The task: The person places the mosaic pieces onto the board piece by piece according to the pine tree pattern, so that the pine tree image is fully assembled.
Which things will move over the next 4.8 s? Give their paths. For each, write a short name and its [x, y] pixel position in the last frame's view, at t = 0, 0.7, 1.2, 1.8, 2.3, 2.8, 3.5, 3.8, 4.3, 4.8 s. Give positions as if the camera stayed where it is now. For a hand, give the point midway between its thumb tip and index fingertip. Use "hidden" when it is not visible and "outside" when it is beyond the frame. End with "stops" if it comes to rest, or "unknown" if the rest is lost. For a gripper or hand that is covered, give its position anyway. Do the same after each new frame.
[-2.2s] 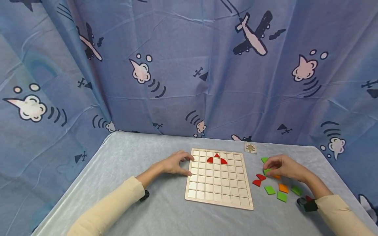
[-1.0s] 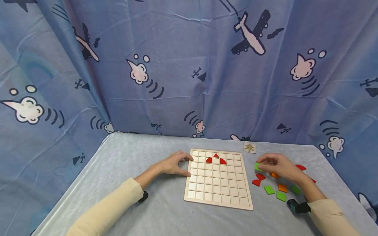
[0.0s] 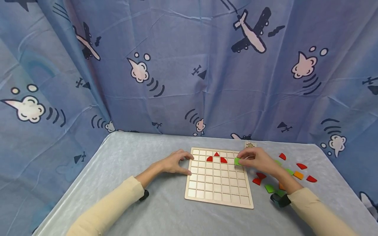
green square tile: [237, 162] [229, 161] [224, 160] [217, 158] stops
right hand: [244, 160] [235, 158] [230, 157] [223, 156] [223, 157] [223, 157] [228, 154] [240, 154] [260, 159] [275, 166]

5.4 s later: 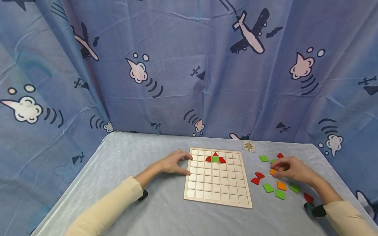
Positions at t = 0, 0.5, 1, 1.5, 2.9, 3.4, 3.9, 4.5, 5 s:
orange square tile: [274, 172] [274, 172] [272, 170] [265, 166] [236, 168] [227, 166] [219, 165] [216, 165] [216, 165]
right hand: [277, 172] [277, 173] [275, 169] [269, 163] [240, 166] [233, 164] [225, 163] stops

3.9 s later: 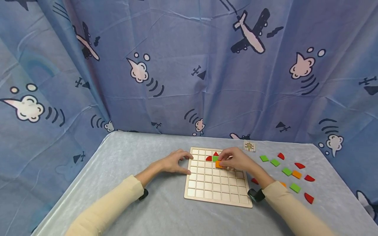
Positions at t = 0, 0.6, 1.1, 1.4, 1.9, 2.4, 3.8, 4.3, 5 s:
right hand: [225, 162] [223, 162] [222, 163] [223, 163] [231, 161] [250, 164] [272, 187] stops

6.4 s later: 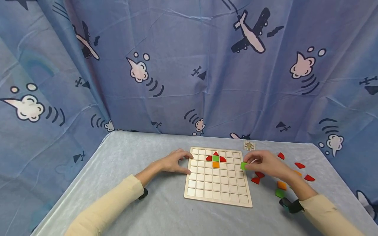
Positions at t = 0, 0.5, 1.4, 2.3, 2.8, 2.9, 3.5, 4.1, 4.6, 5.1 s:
green square tile: [244, 166] [231, 166] [212, 165] [209, 164] stops
right hand: [250, 165] [238, 164] [218, 163] [215, 162] [215, 162] [215, 162] [219, 160] [243, 161] [267, 167] [282, 180]

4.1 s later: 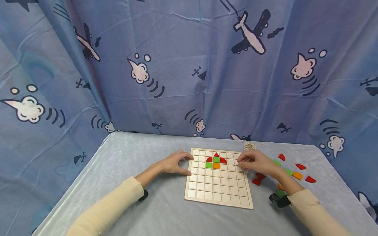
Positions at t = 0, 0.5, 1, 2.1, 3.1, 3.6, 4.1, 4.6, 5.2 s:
green square tile: [281, 194] [281, 194] [281, 194] [281, 196] [280, 189] [269, 180] [256, 177] [244, 173] [230, 168]
right hand: [244, 163] [268, 169] [283, 182] [287, 195] [287, 189] [275, 179] [261, 175] [250, 172] [236, 165]

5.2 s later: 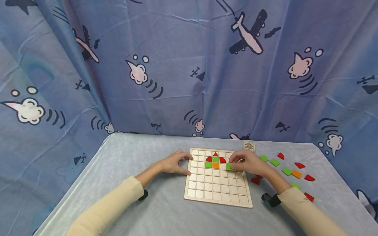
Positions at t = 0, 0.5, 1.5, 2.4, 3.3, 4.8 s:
right hand: [236, 165] [229, 164] [234, 164] [262, 171] [263, 175] [262, 171]

